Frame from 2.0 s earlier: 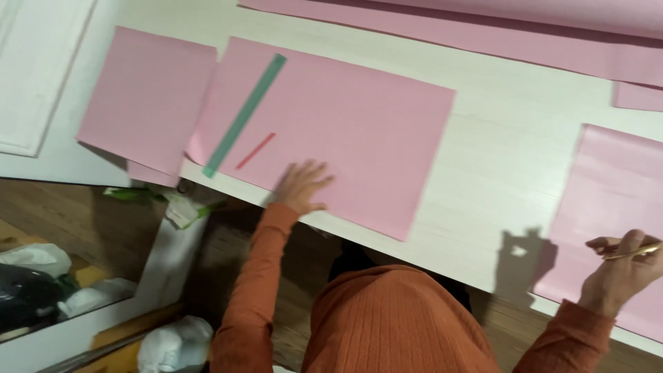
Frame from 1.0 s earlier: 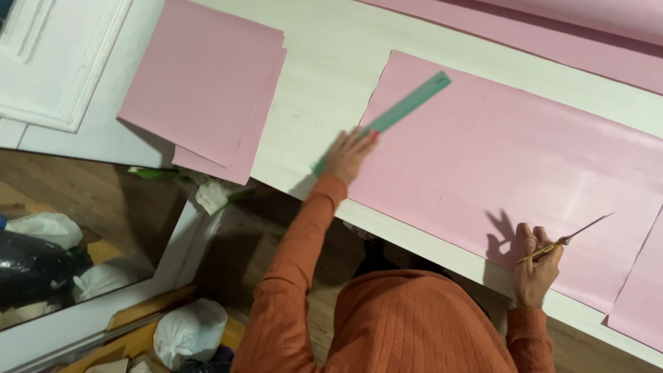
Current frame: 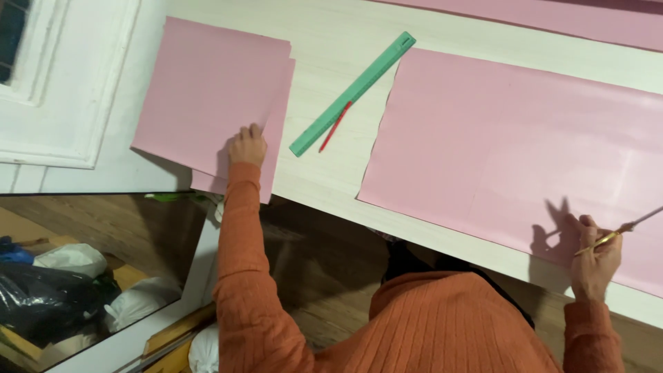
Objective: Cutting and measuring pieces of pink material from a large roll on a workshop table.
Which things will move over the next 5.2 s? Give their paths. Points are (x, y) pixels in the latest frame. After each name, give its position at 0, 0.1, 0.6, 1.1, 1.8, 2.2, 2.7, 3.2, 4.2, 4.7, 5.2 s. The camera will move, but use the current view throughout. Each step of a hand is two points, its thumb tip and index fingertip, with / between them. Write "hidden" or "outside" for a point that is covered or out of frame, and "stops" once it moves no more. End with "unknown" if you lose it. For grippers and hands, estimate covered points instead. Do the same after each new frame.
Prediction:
gold-handled scissors: (625, 228) (622, 226) (592, 206) (555, 199) (426, 188) stops
square pink sheet: (212, 97) (214, 102) (168, 58) (120, 39) outside outside outside (658, 252) (643, 243) stops
left hand: (264, 139)/(252, 131) (252, 136)/(250, 128) (131, 80)/(127, 72) outside outside outside (588, 291)/(610, 246) (528, 229)/(517, 198) (536, 232)/(535, 191) (534, 228)/(541, 188) (523, 234)/(531, 195)
right hand: (592, 226)/(590, 227) (590, 228)/(588, 228) (566, 226)/(581, 220) (545, 231)/(569, 220) outside/(659, 173) outside outside outside outside outside outside

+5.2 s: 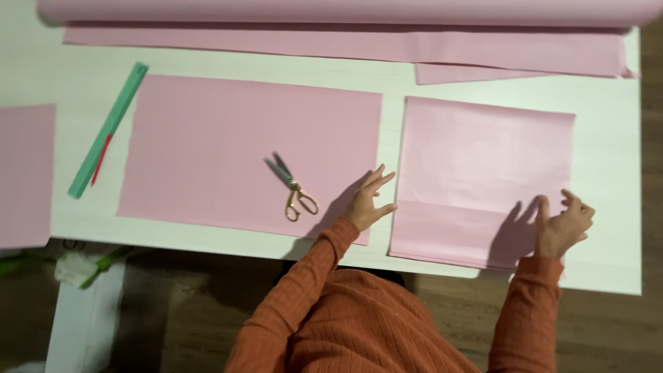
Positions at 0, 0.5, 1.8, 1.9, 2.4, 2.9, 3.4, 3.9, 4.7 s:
gold-handled scissors: (293, 185) (320, 184) (232, 239) (235, 236) (239, 237) (236, 235) (238, 230) (241, 225) (244, 218)
large pink sheet: (253, 157) (279, 159) (266, 138) (269, 138) (270, 140) (267, 141) (267, 140) (270, 137) (273, 137)
left hand: (396, 207)/(394, 172) (267, 211)/(268, 196) (256, 220)/(256, 220) (257, 222)/(258, 221) (257, 224)/(258, 222) (255, 226)/(257, 222) (254, 226)/(256, 224) stops
right hand: (542, 201)/(564, 197) (350, 212)/(348, 204) (258, 267)/(259, 286) (256, 262)/(256, 280) (258, 264)/(257, 278) (252, 264)/(254, 279) (254, 260)/(254, 273) (255, 255)/(256, 265) (258, 246)/(258, 258)

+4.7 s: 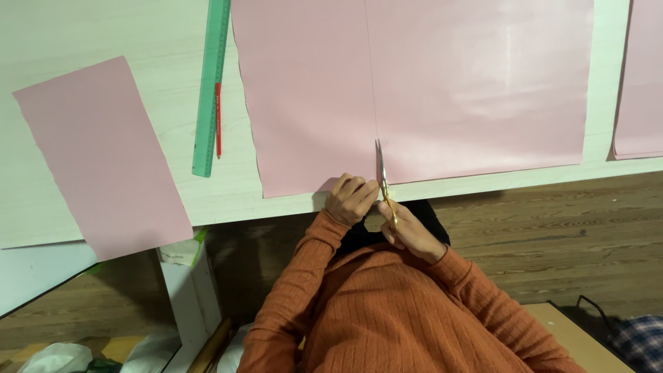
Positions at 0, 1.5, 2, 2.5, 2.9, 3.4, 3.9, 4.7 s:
gold-handled scissors: (384, 185) (383, 177) (386, 179) (380, 175) (379, 165) (381, 146) (380, 125) (371, 105)
large pink sheet: (416, 75) (412, 84) (412, 87) (413, 83) (412, 81) (417, 84) (419, 83) (407, 93)
left hand: (376, 189)/(373, 186) (374, 207)/(378, 191) (384, 213)/(379, 182) (381, 208)/(378, 180) (383, 211)/(382, 181) (379, 211)/(385, 184) (375, 221)/(375, 200) (373, 219)/(376, 194)
right hand: (382, 205)/(376, 215) (385, 190)/(375, 208) (403, 182)/(384, 206) (379, 194)/(368, 200) (379, 183)/(366, 189) (382, 164)/(368, 175) (381, 140)/(366, 153) (370, 117)/(364, 136)

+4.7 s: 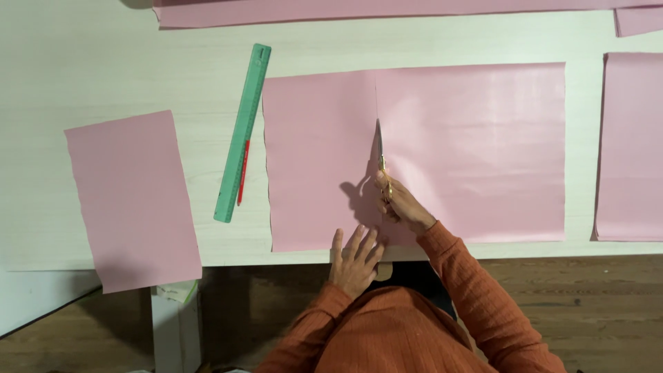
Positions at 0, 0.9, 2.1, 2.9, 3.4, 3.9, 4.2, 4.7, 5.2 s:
gold-handled scissors: (382, 163) (380, 139) (377, 104) (476, 141) (531, 129) (493, 150) (626, 158) outside outside
large pink sheet: (416, 156) (415, 158) (418, 160) (477, 167) (453, 189) (420, 186) (516, 178) (622, 179) (626, 172)
narrow pink sheet: hidden hidden hidden (325, 174) (283, 190) stops
left hand: (375, 270)/(380, 246) (371, 264)/(381, 242) (362, 263)/(383, 242) (389, 272)/(390, 242) (416, 277)/(412, 260) (382, 274)/(384, 270) (417, 260)/(430, 255) (534, 268)/(530, 244) (536, 257)/(536, 238)
right hand: (382, 174)/(373, 190) (379, 149)/(371, 167) (373, 111)/(369, 132) (467, 164)/(458, 166) (518, 159)/(541, 155) (508, 157)/(509, 161) (607, 175)/(630, 172) outside outside

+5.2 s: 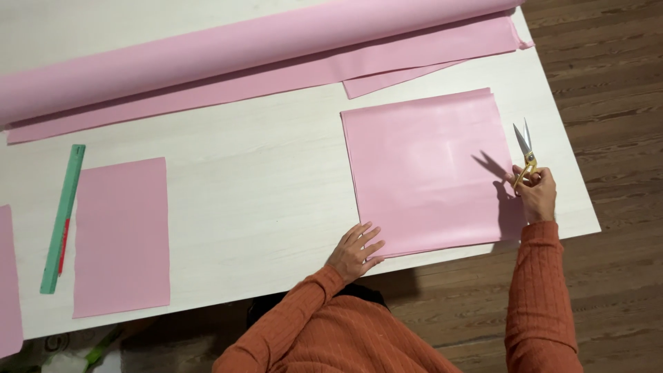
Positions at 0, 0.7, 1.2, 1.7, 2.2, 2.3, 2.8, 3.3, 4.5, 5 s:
gold-handled scissors: (529, 159) (528, 155) (526, 161) (533, 176) (435, 231) (434, 229) (440, 225) (438, 227) (327, 190) (320, 211)
large pink sheet: (431, 172) (430, 171) (429, 174) (429, 168) (429, 164) (429, 164) (431, 165) (431, 168) (375, 227) (375, 227)
narrow pink sheet: (9, 282) (9, 282) (9, 282) (9, 282) hidden hidden hidden hidden outside outside
left hand: (382, 261)/(380, 244) (383, 263)/(386, 248) (379, 263)/(381, 247) (360, 200)/(368, 181) (382, 123)/(388, 101) (382, 122)/(388, 101) (385, 119)/(383, 107) (384, 116)/(383, 105) outside outside
right hand: (511, 174)/(525, 173) (513, 171)/(523, 171) (512, 174)/(523, 175) (510, 188)/(528, 186) (429, 243)/(442, 223) (428, 244)/(441, 226) (429, 244)/(443, 222) (432, 247)/(446, 222) (348, 203)/(354, 192) (227, 260)/(227, 254)

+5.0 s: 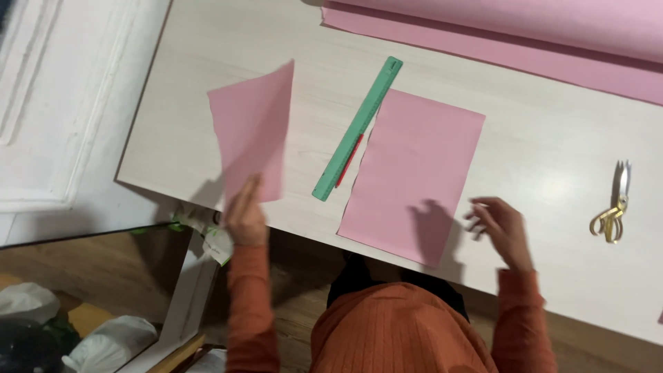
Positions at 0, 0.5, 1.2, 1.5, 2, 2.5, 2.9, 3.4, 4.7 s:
narrow pink sheet: (252, 135) (491, 187) (517, 206) (513, 198) (524, 196) (558, 237) (528, 217) (499, 192) (507, 188)
narrow pink sheet: (412, 176) (412, 176) (422, 176) (418, 168) stops
left hand: (247, 192)/(258, 176) (484, 275)/(506, 268) (379, 206)/(376, 168) (381, 202)/(373, 166) (375, 197)/(366, 170) (376, 197)/(364, 169) (372, 197)/(360, 171) stops
right hand: (479, 206)/(473, 200) (514, 227)/(534, 201) (523, 248)/(556, 229) (517, 244)/(554, 226) (555, 242)/(556, 228) (593, 183)/(583, 189) (543, 150)/(535, 152) (549, 222)/(547, 197) (532, 234)/(545, 213)

